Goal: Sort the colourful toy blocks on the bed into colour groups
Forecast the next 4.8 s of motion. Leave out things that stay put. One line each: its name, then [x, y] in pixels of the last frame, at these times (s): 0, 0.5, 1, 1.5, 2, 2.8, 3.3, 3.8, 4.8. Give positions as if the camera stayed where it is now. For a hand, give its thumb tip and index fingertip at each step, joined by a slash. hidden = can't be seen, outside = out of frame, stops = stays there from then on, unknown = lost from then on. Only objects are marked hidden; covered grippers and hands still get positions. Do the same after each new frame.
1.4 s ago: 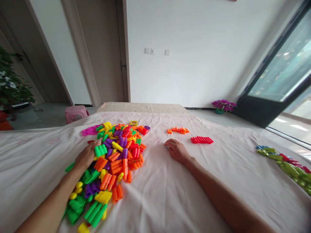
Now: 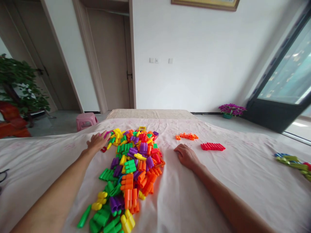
red toy block: [156, 157] [156, 157] [156, 157] [156, 157] [173, 163] [181, 157] [192, 149] [202, 146] [204, 144]
right hand: [180, 154]/[174, 152] [180, 154]/[174, 152] [180, 154]/[174, 152] [179, 156]/[173, 151] [163, 158]/[159, 153] [177, 158]/[171, 151] [183, 149]/[182, 149] [189, 144]/[186, 147] [189, 148]/[187, 140]

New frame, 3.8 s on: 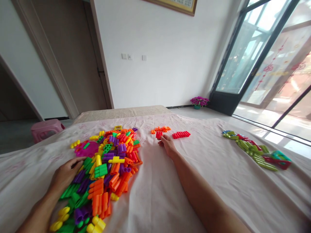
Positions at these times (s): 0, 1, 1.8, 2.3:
red toy block: [159, 135] [166, 134] [166, 136] [170, 136]
right hand: [160, 136]/[159, 138] [162, 139]/[161, 133] [163, 139]/[162, 137] [171, 140]/[167, 137]

